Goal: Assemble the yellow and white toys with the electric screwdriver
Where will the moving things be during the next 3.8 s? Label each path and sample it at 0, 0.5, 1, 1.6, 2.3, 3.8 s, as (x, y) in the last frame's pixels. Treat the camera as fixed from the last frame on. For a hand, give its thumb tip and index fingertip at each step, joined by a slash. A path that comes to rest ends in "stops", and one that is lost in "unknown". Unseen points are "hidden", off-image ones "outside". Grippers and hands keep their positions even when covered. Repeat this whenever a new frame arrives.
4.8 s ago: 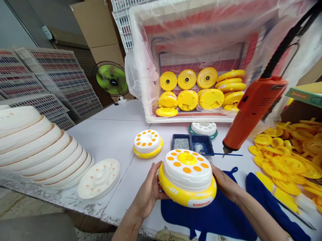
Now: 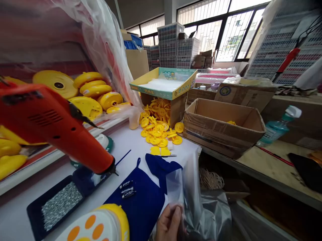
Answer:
clear plastic bag: (198, 189) (208, 217) (207, 221) (209, 216) (208, 211) (223, 223)

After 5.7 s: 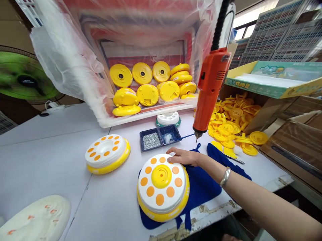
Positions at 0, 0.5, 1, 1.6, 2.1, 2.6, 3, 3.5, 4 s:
yellow and white round toy: (163, 185) (183, 192) outside outside outside outside outside outside hidden
clear plastic bag: hidden outside outside (310, 222) (311, 220) (293, 229) (310, 232) (300, 224) (313, 233)
right hand: (166, 161)/(166, 156) (193, 171)/(183, 158) outside outside outside outside outside outside unknown

